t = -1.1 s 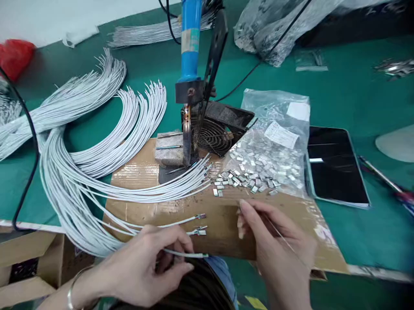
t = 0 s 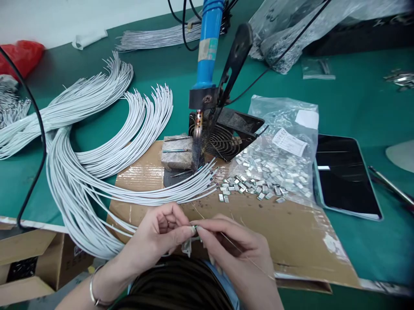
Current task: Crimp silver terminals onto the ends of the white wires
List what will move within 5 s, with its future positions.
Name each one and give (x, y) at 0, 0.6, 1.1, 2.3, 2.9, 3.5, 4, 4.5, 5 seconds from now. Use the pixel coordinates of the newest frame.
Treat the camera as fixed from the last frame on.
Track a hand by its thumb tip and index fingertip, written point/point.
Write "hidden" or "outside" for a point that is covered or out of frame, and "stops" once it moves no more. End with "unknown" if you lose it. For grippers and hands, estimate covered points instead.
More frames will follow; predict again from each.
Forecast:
white wire: (176, 231) (188, 239) (175, 235) (176, 228) (172, 223) stops
thin solder wire: (251, 261) (253, 261) (224, 263) (241, 251) (251, 242) (249, 243) stops
silver terminal: (195, 229) (199, 232) (196, 221) (200, 220) stops
left hand: (198, 226)/(185, 231) (201, 227)/(187, 239) (196, 215)/(192, 228) (196, 216)/(194, 224) (193, 214)/(190, 224) (195, 216)/(191, 227) (199, 217)/(192, 226) (194, 214)/(192, 225) (194, 212)/(191, 223)
right hand: (196, 226)/(190, 223) (200, 232)/(198, 244) (195, 230)/(196, 224) (204, 220)/(196, 220) (212, 219)/(207, 215) (211, 221)/(206, 217) (206, 221)/(203, 222) (206, 222)/(201, 218) (220, 223)/(215, 216)

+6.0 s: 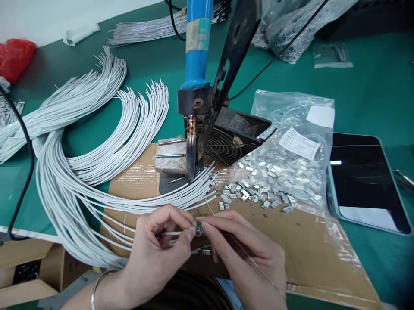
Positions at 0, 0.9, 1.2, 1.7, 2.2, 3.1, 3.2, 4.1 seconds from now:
white wire: (171, 233) (169, 214) (168, 205) (167, 198) (166, 194) stops
thin solder wire: (248, 256) (236, 238) (230, 226) (226, 219) (229, 219) (235, 220) (237, 222) (239, 223)
silver terminal: (199, 230) (195, 209) (192, 200) (190, 189) (189, 184) stops
left hand: (194, 227)/(191, 236) (190, 209)/(185, 216) (187, 200)/(182, 206) (184, 193)/(183, 199) (185, 186)/(183, 192) stops
right hand: (203, 223)/(198, 217) (220, 217)/(222, 241) (209, 214)/(216, 231) (205, 204)/(213, 222) (206, 196)/(212, 212) (205, 193)/(211, 211) stops

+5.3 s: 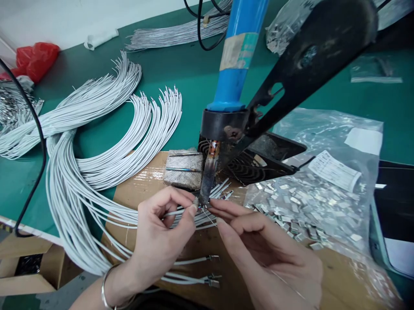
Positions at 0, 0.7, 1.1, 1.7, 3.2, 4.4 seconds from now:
right hand: (218, 220)/(225, 242) (218, 220)/(224, 242) (217, 218)/(223, 239) (215, 218)/(221, 237) (215, 216)/(219, 235) (214, 216)/(215, 229)

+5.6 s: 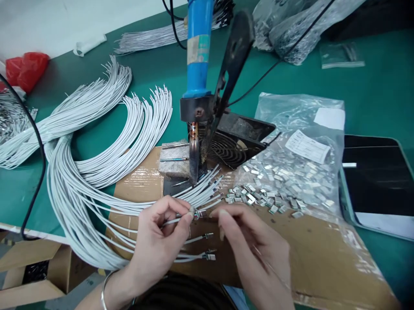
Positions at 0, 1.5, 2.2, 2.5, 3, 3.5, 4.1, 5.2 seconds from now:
white wire: (171, 222) (173, 273) hidden hidden hidden hidden hidden hidden
white wire: hidden hidden (127, 216) (181, 283) (160, 261) (162, 262) (159, 259) (161, 259)
thin solder wire: (261, 256) (310, 281) (297, 263) (305, 273) (256, 304) (255, 306) (261, 298) (243, 297)
silver terminal: (197, 214) (208, 269) hidden hidden hidden hidden hidden hidden
silver terminal: hidden hidden hidden hidden (206, 263) (203, 261) (212, 263) (194, 255)
white wires with attached terminals: (188, 252) (184, 299) outside outside outside outside outside hidden
left hand: (191, 211)/(190, 221) (168, 253)/(168, 259) (154, 222)/(159, 221) (167, 280)/(175, 280) (187, 251)/(186, 255) (197, 257)/(191, 254) (187, 245)/(186, 254) (197, 256)/(180, 255)
right hand: (220, 209)/(214, 220) (270, 227)/(255, 224) (247, 212)/(249, 213) (246, 218)/(251, 217) (206, 258)/(199, 253) (203, 258)/(195, 252) (213, 253)/(208, 250) (194, 253)/(186, 248)

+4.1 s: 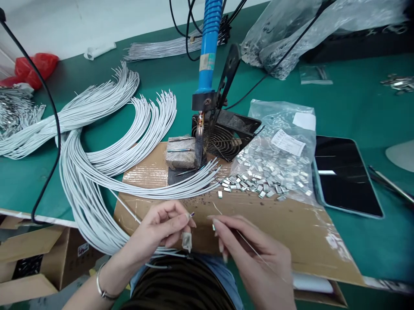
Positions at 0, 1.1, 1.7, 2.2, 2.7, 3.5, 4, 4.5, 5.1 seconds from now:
white wire: (168, 226) (171, 224) (175, 230) (175, 233) (176, 231) (176, 226) (178, 226) (178, 221) (181, 215)
thin solder wire: (251, 247) (237, 244) (245, 246) (230, 261) (246, 246) (240, 242) (234, 253) (242, 237) (249, 229)
silver terminal: (213, 227) (199, 220) (202, 229) (198, 220) (203, 222) (201, 220) (201, 219) (203, 215) (205, 210)
left hand: (193, 213)/(191, 225) (202, 218)/(186, 224) (198, 226)/(191, 237) (199, 217)/(194, 230) (206, 219)/(195, 225) (198, 213)/(194, 224) (195, 211)/(194, 223) (201, 211)/(194, 221) (206, 210)/(197, 217)
right hand: (214, 221)/(209, 218) (199, 220)/(192, 216) (204, 228)/(200, 239) (205, 229)/(197, 227) (212, 223)/(202, 227) (201, 221)/(195, 219) (203, 224)/(198, 221) (208, 211)/(206, 216) (208, 207)/(205, 203)

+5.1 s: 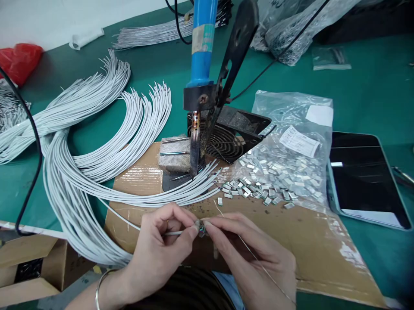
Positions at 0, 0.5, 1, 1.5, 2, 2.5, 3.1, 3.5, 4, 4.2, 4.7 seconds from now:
white wire: (174, 233) (175, 229) (171, 214) (170, 200) (170, 191) stops
thin solder wire: (254, 256) (261, 270) (240, 236) (224, 216) (240, 217) (244, 216) (247, 217) (245, 219) stops
silver terminal: (201, 228) (202, 226) (198, 208) (193, 192) (192, 181) (192, 176) stops
left hand: (203, 227)/(192, 236) (203, 222)/(194, 230) (191, 204)/(185, 215) (187, 190)/(184, 199) (189, 181)/(185, 187) (191, 178)/(186, 184) (191, 177)/(186, 185) (192, 178)/(186, 186) (190, 178)/(185, 185) stops
right hand: (205, 224)/(202, 220) (228, 219)/(208, 211) (230, 218)/(234, 244) (215, 202)/(218, 221) (214, 190)/(218, 210) stops

